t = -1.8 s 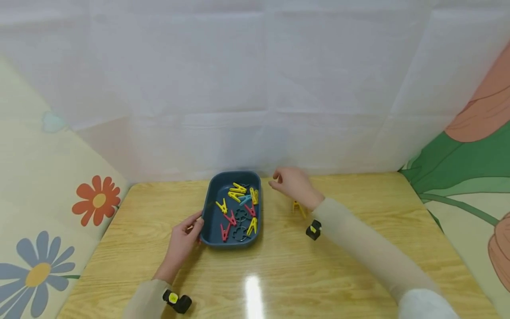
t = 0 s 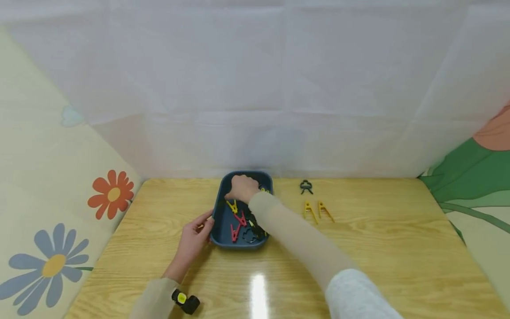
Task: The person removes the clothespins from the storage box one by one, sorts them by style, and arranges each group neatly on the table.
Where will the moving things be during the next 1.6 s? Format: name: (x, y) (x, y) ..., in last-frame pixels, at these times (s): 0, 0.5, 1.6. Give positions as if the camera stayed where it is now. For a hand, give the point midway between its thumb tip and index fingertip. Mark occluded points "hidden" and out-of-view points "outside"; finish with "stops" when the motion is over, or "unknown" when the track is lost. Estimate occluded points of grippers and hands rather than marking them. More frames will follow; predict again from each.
yellow clothespin: (233, 206) (233, 207) (239, 195)
right hand: (213, 195) (212, 194) (222, 188)

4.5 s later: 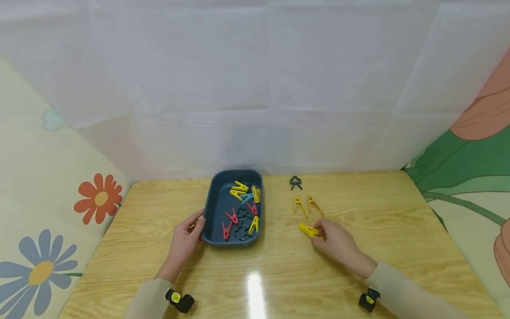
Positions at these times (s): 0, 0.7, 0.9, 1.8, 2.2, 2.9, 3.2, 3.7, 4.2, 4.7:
right hand: (296, 234) (294, 239) (290, 241) (290, 241) (290, 239) (273, 220) (258, 209) (226, 201) (216, 205) (214, 211)

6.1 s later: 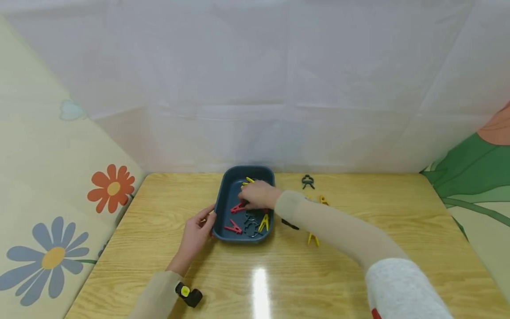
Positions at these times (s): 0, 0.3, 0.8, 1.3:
red clothespin: (238, 207) (238, 207) (236, 205) (246, 189)
right hand: (229, 206) (229, 206) (228, 205) (236, 191)

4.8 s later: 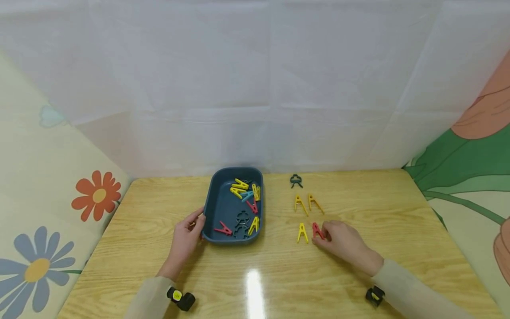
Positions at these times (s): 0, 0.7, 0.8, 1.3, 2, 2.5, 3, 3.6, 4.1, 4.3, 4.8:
right hand: (302, 237) (302, 231) (301, 228) (281, 214) (245, 205) (230, 220) (229, 221) (226, 213) (222, 219) stops

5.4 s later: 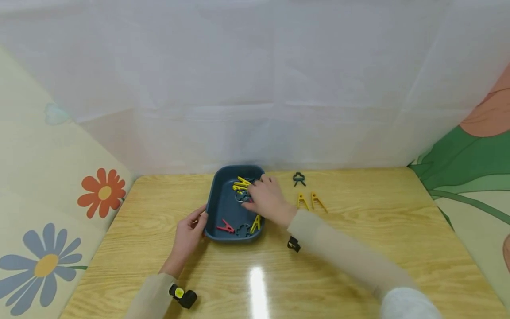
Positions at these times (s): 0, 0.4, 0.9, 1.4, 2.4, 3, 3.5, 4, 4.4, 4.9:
dark green plastic clip: (241, 197) (260, 182) (286, 177) (303, 175) (314, 179) stops
right hand: (232, 201) (250, 188) (272, 183) (289, 182) (299, 187) (298, 187) (302, 183) (293, 182) (275, 184) (251, 187)

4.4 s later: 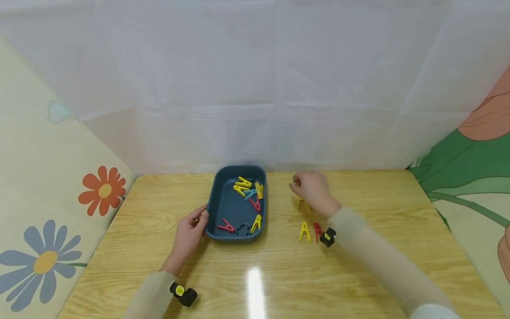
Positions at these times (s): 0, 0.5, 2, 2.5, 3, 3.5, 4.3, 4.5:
red clothespin: hidden hidden hidden hidden hidden hidden (287, 184) (298, 185)
right hand: (275, 184) (251, 186) (236, 200) (233, 201) (231, 204) (231, 195) (264, 178) (277, 181)

